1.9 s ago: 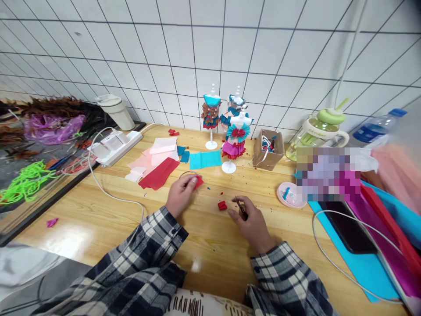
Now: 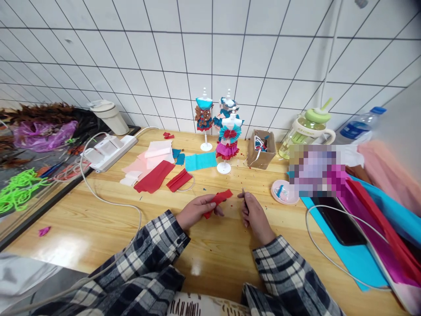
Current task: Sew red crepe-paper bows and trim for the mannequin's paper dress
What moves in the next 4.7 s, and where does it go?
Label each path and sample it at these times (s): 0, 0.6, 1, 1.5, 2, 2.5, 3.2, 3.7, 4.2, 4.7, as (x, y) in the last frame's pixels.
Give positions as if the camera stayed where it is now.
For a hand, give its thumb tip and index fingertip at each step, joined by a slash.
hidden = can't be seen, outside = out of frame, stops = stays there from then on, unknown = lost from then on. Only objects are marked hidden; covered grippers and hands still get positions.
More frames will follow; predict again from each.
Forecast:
ragged red crepe-paper scrap: hidden hidden hidden hidden hidden (211, 218) (202, 195) (196, 180) (212, 180) (206, 185)
black thread snips: hidden (227, 214) (226, 214) (225, 214) hidden hidden (253, 194) (246, 190) (252, 197) (252, 197)
left hand: (218, 205)/(225, 202) (221, 207)/(226, 197) (222, 211)/(228, 199) (221, 212)/(228, 200) (222, 217)/(230, 202) (222, 214)/(228, 198) (225, 200)/(244, 182) (201, 176)/(201, 175) (210, 192)/(212, 173) (181, 184)/(177, 176)

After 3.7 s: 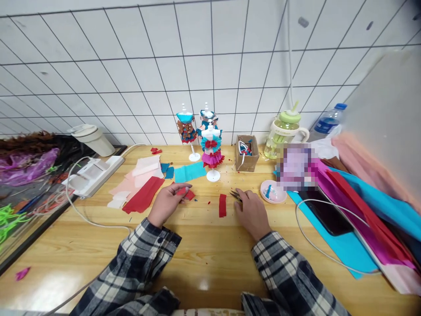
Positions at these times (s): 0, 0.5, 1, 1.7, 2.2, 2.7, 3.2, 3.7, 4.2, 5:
folded red crepe-paper strip: (172, 188) (172, 188) (172, 194) (169, 182) (159, 182) stops
ragged red crepe-paper scrap: (187, 193) (203, 190) (200, 196) stops
thin white tape roll: (177, 196) (177, 196) (177, 196) (177, 196) (175, 197) (199, 206) (201, 205) (202, 208) (201, 211) (199, 205)
left hand: (190, 189)/(190, 187) (200, 203)/(200, 184) (171, 199)/(167, 192) (164, 189)/(165, 189) (164, 203)/(170, 194) (197, 219)/(198, 220) (203, 218)/(207, 218) (203, 214)/(207, 199) (200, 212)/(198, 195) (200, 213)/(197, 192)
right hand: (237, 202)/(237, 190) (208, 204)/(209, 205) (252, 150)/(251, 148) (210, 223)/(202, 218) (206, 219)/(202, 210) (213, 216)/(219, 197) (218, 208)/(216, 200) (208, 218)/(202, 213) (206, 224)/(199, 222) (289, 176)/(289, 160)

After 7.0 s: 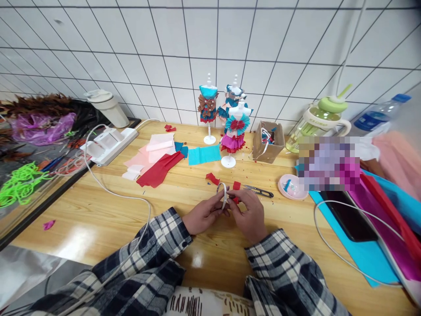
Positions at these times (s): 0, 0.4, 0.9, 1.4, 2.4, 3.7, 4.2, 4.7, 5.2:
left hand: (223, 211)/(231, 187) (222, 212)/(228, 185) (222, 216)/(225, 184) (222, 218)/(229, 187) (232, 217)/(226, 184) (228, 208)/(220, 180) (230, 214)/(227, 185) (223, 205)/(231, 197) (222, 202)/(225, 194)
right hand: (230, 199)/(227, 195) (229, 201)/(229, 202) (229, 202)/(229, 199) (229, 200)/(227, 202) (234, 198)/(232, 200) (228, 202)/(229, 205) (228, 204)/(227, 206) (235, 198)/(234, 200) (242, 195)/(241, 197)

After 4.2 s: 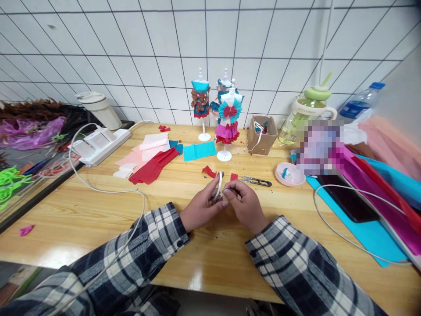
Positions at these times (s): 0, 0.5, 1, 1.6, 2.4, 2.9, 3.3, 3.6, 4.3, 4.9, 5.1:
black thread snips: (257, 182) (257, 182) (257, 182) (249, 179) (228, 194) (229, 198) (229, 197) (229, 198) (229, 191) (229, 203) (228, 204)
left hand: (228, 201)/(223, 174) (221, 193)/(228, 185) (219, 191)/(222, 184) (215, 187)/(217, 185) (217, 189)/(219, 180) (216, 188)/(217, 176) (218, 190)/(219, 176) (218, 191)/(219, 176) (217, 189)/(216, 172) (213, 186)/(209, 165) (216, 188)/(211, 166)
right hand: (226, 191)/(225, 194) (232, 185)/(231, 187) (240, 181)/(238, 183) (251, 182)/(250, 177) (230, 185)/(228, 204) (229, 187)/(228, 205) (229, 186)/(228, 205) (228, 187)/(227, 206) (230, 187)/(233, 204) (228, 187)/(222, 206) (228, 186)/(222, 206)

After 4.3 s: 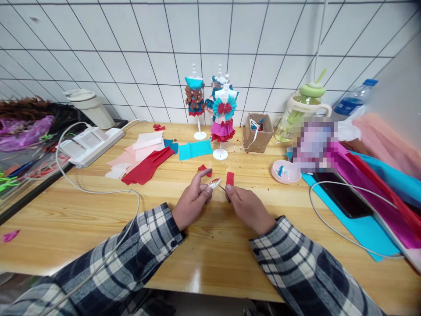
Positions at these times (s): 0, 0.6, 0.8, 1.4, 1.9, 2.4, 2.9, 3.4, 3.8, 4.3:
black thread snips: (225, 190) (224, 202) (223, 203) (224, 202) (234, 185) (250, 180) (254, 182) (263, 187) stops
thin white tape roll: (212, 184) (208, 180) (210, 182) (211, 184) (209, 180) (187, 172) (169, 165) stops
left hand: (213, 188)/(211, 171) (209, 185)/(204, 164) (211, 187)/(207, 165) (214, 191)/(210, 168) (207, 185)/(205, 165) (185, 174)/(183, 160) (206, 191)/(212, 186) (218, 197)/(217, 194) (218, 196)/(218, 195) (226, 195)/(224, 196)
right hand: (226, 186)/(229, 203) (223, 186)/(218, 206) (223, 186)/(218, 206) (222, 185)/(219, 204) (232, 181)/(232, 194) (251, 183)/(250, 178) (251, 184)/(251, 178) (231, 195)/(227, 194) stops

